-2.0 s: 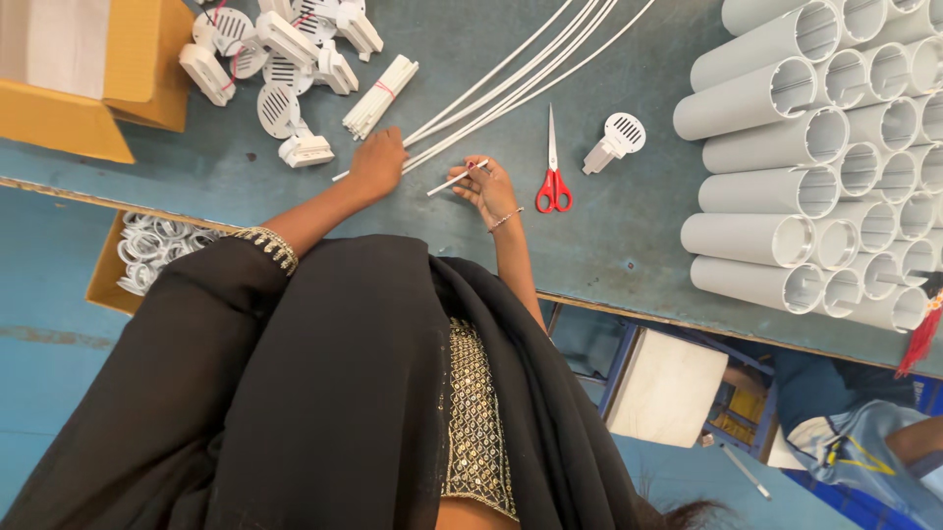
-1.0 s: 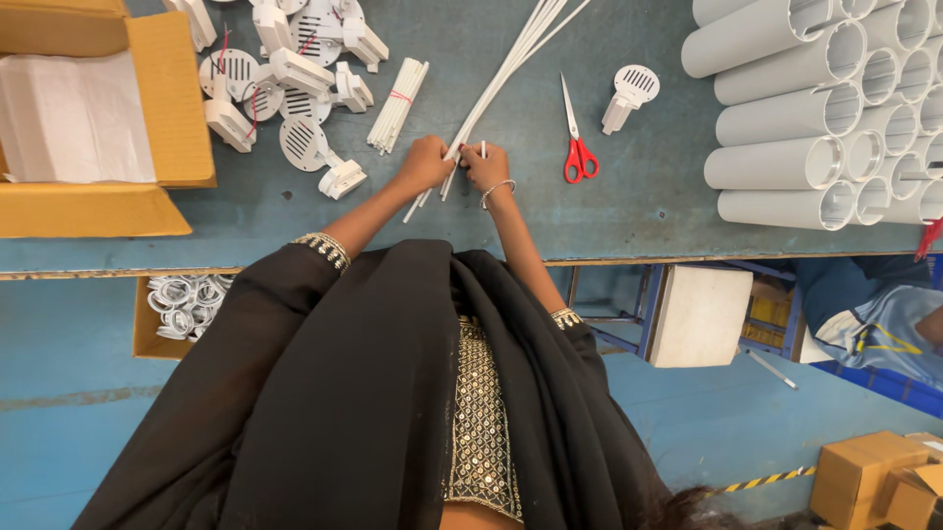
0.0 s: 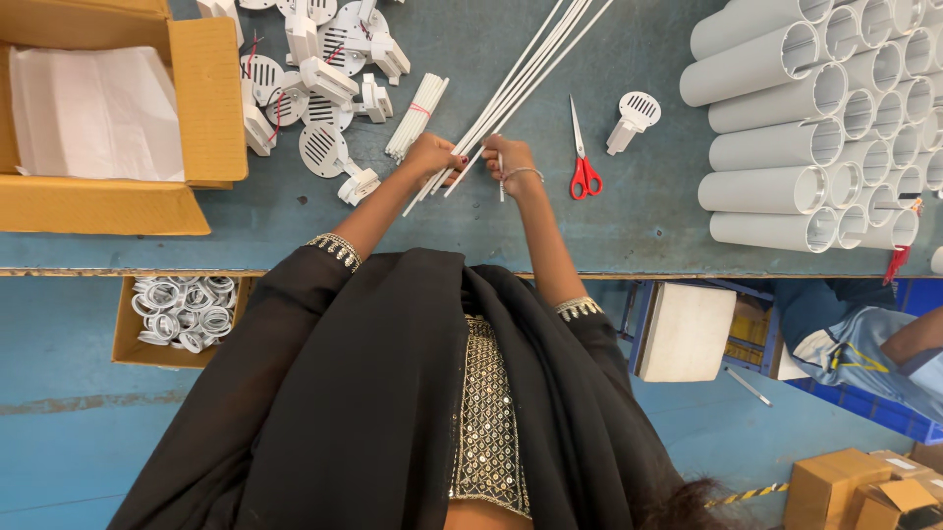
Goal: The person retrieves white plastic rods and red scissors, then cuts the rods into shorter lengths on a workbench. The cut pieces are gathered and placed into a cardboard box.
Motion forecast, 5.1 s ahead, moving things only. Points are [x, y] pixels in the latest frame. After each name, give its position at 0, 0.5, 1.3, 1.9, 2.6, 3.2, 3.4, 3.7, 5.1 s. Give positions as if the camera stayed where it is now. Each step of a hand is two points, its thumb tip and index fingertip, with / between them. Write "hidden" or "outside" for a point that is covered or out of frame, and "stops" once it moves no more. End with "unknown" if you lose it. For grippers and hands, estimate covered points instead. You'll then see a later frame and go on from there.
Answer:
bunch of long white plastic rods: [516, 88] [522, 93] [616, 10] outside [707, 13] [619, 82] [610, 80] [607, 84] [609, 73]
short white plastic rod: [501, 178] [495, 180] [547, 192] [590, 176] [661, 148] [601, 192] [589, 197] [585, 200] hidden
open cardboard box with paper lining: [106, 115] [106, 115] [73, 120] [389, 9] [567, 140] stops
left hand: [465, 158]/[467, 160] [479, 159]/[480, 165] [230, 108]/[184, 109] [450, 171]/[421, 157] [555, 182]/[556, 188] [562, 165]/[567, 175] [559, 164]/[567, 173] [559, 161]/[554, 168] [492, 117]/[517, 127]
right hand: [484, 140]/[485, 150] [484, 134]/[473, 143] [550, 142]/[537, 149] [664, 144]/[651, 140] [683, 76]/[665, 66] [587, 130]/[582, 151] [574, 138]/[573, 157] [568, 144]/[562, 157] [564, 121]/[549, 130]

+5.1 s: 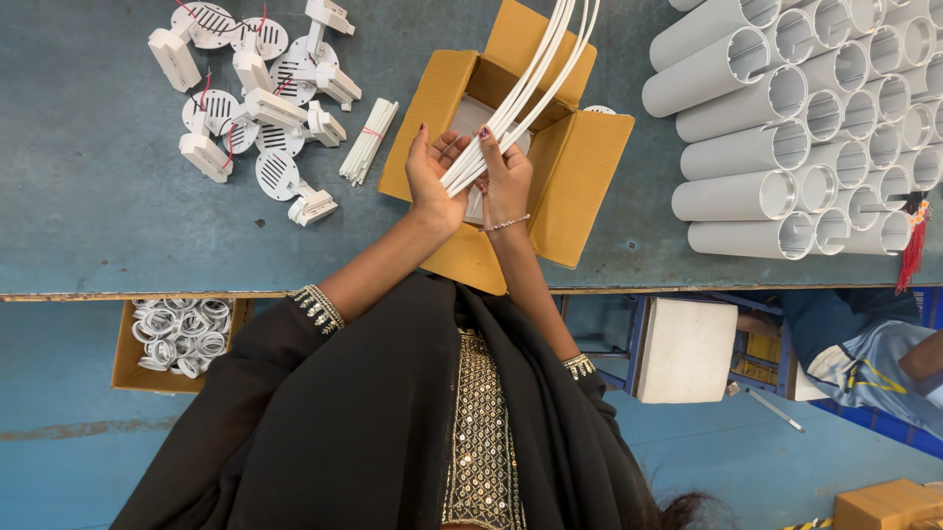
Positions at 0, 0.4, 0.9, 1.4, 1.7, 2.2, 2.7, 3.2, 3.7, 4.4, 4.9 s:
bunch of long white plastic rods: [533, 81] [529, 85] [527, 105] [526, 104] [525, 106] [524, 106] [528, 100] [530, 100] [530, 101] [529, 101] [522, 118]
short white plastic rod: hidden hidden [517, 228] [520, 207] [517, 207] [506, 206] [512, 200] [509, 204] [507, 213] [504, 214] [518, 216]
left hand: [425, 130]/[454, 139] [475, 168]/[475, 190] [484, 200]/[482, 205] [483, 201]/[483, 208] [484, 200]/[485, 206] [485, 199]/[491, 205] [491, 196]/[492, 201] [496, 199]/[492, 208] [491, 203]/[486, 211] [490, 201]/[485, 215] [482, 216]/[485, 227]
right hand: [490, 130]/[479, 140] [494, 136]/[483, 144] [504, 168]/[498, 180] [502, 161]/[498, 174] [499, 162]/[499, 174] [458, 224]/[503, 183] [463, 216]/[508, 177] [468, 215]/[513, 173] [474, 223]/[506, 181] [473, 220]/[506, 181] [533, 185]/[515, 186]

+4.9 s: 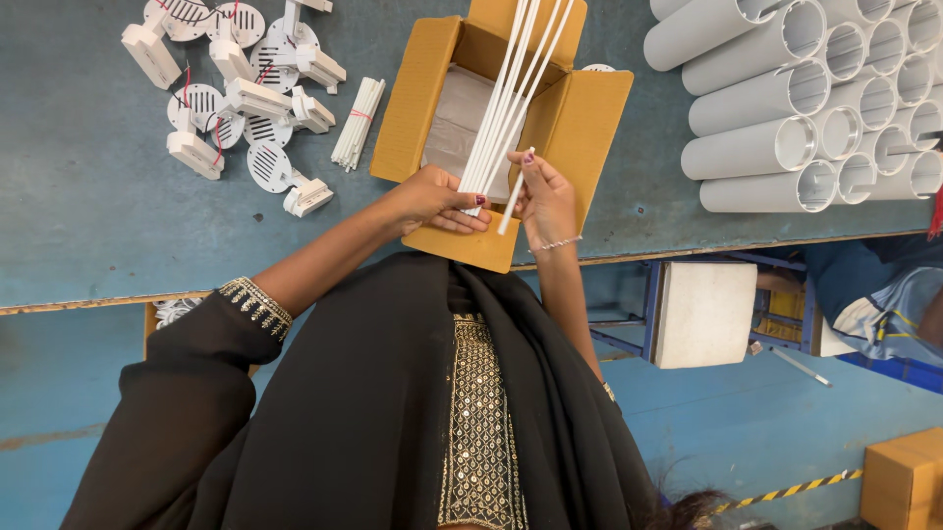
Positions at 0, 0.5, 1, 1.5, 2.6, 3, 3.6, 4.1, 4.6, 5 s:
bunch of long white plastic rods: [513, 85] [515, 87] [515, 89] [511, 105] [492, 143] [491, 131] [495, 112] stops
short white plastic rod: [516, 191] [501, 179] [495, 179] hidden hidden hidden hidden [492, 176] [491, 180] hidden
left hand: [479, 194]/[483, 205] [477, 201]/[481, 210] [477, 205]/[480, 212] [472, 228]/[477, 234] [455, 292]/[460, 280] [463, 247]/[472, 235] [472, 212]/[477, 202] stops
right hand: [529, 157]/[511, 159] [512, 149]/[505, 164] [495, 166]/[486, 178] [481, 171]/[465, 182] [451, 254]/[443, 260] [461, 208]/[457, 217] [467, 174]/[464, 184] [486, 172]/[481, 184] [484, 175]/[479, 187] [466, 199]/[509, 134]

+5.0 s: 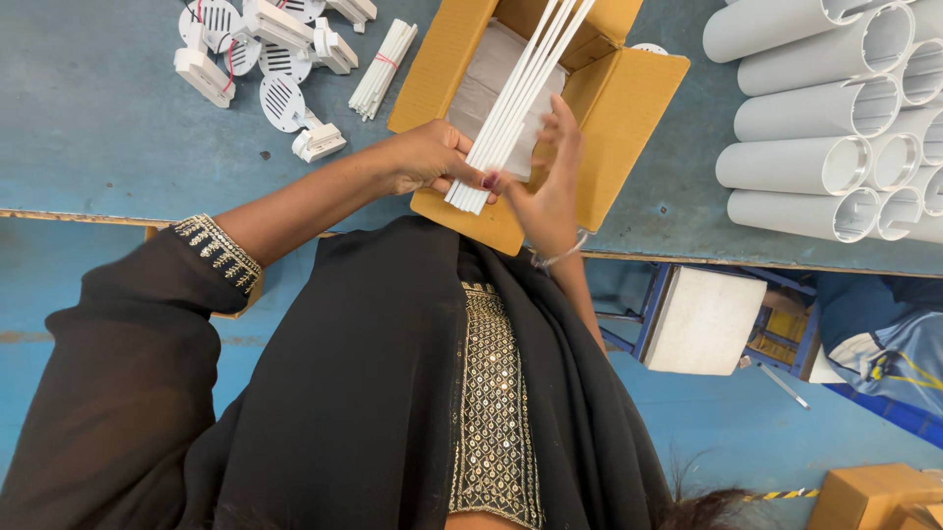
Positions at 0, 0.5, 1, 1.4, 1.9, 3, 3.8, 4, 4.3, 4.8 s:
bunch of long white plastic rods: [529, 77] [537, 77] [540, 78] [539, 77] [526, 65] [514, 51] [509, 63] [511, 59] [505, 55] [498, 62]
red-handled scissors: hidden hidden hidden hidden hidden hidden [648, 179] [737, 209] [551, 222] [503, 189]
left hand: [486, 182]/[493, 178] [499, 178]/[503, 176] [501, 179]/[509, 176] [503, 180]/[509, 177] [484, 178]/[490, 177] [435, 179]/[442, 174] [436, 183]/[445, 181] [430, 190]/[439, 186] [421, 194]/[430, 191] [405, 214]/[419, 209]
right hand: [483, 175]/[541, 110] [451, 203]/[521, 123] [449, 208]/[526, 118] [450, 202]/[523, 115] [503, 177]/[550, 107] [586, 171]/[594, 170] [634, 207]/[626, 199] [711, 245]/[666, 217] [574, 261]/[539, 262] [543, 233]/[514, 232]

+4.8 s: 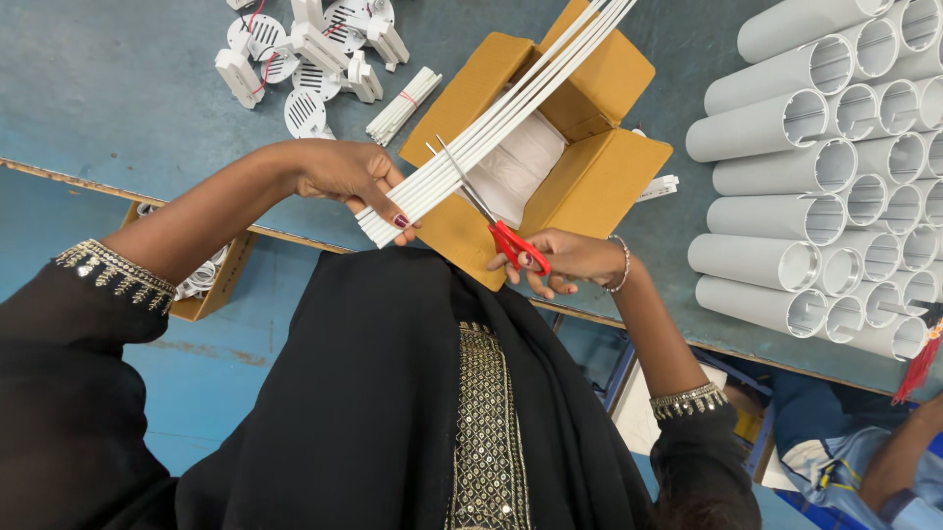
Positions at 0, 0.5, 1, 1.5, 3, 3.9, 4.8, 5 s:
red-handled scissors: [494, 224] [497, 219] [495, 216] [496, 224] [482, 232] [484, 245] stops
left hand: [399, 227]/[412, 226] [404, 227]/[415, 226] [403, 223]/[414, 224] [402, 224]/[413, 224] [390, 245]/[400, 243] [384, 248]/[395, 247] [379, 254]/[388, 254] [380, 258]/[388, 258]
right hand: [524, 270]/[496, 267] [521, 255]/[498, 260] [513, 249]/[512, 263] [514, 256]/[518, 276] [505, 268]/[503, 282] [503, 283]/[506, 295] [503, 290]/[502, 298] [500, 289]/[497, 294]

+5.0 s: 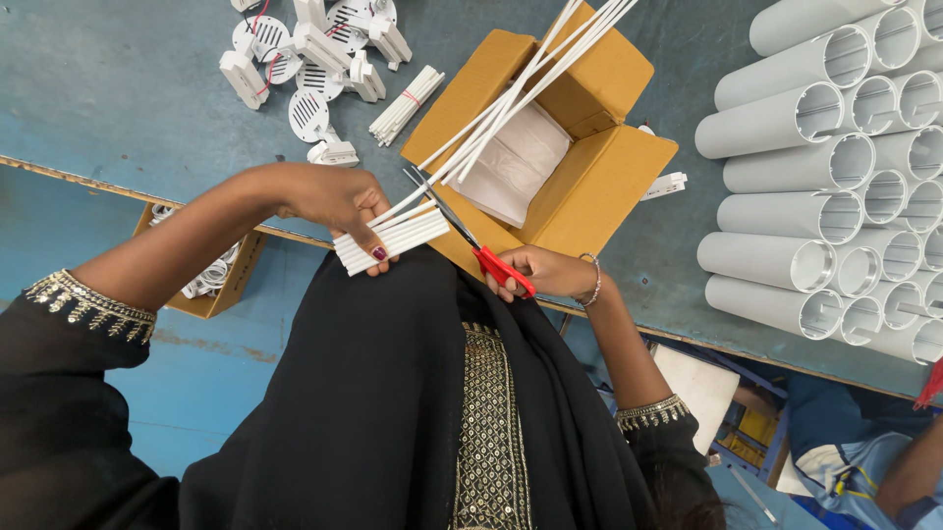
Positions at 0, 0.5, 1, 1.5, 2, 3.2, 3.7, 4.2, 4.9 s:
bunch of long white plastic rods: [511, 96] [515, 94] [515, 95] [513, 93] [538, 74] [538, 74] [555, 58] [546, 101] [564, 116]
short white plastic rod: hidden hidden hidden hidden hidden [603, 186] [574, 174] [558, 194] hidden
red-handled scissors: [477, 246] [467, 241] [469, 238] [468, 238] [676, 206] [620, 254] stops
bunch of short white rod pieces: [393, 238] [396, 240] [395, 241] [393, 241] [464, 175] [532, 165] [511, 176] stops
left hand: [378, 258]/[387, 258] [383, 260]/[391, 261] [381, 262]/[390, 261] [378, 261]/[387, 260] [459, 204]/[447, 196] [549, 190]/[539, 177] [513, 90]/[501, 66] [555, 96]/[556, 123] [554, 131]/[566, 165]
right hand: [499, 288]/[497, 293] [494, 281]/[486, 292] [491, 278]/[489, 288] [492, 284]/[492, 286] [646, 252]/[632, 252] [607, 176]/[591, 180] [580, 163]/[563, 165] [557, 186]/[540, 189] [513, 189]/[500, 191]

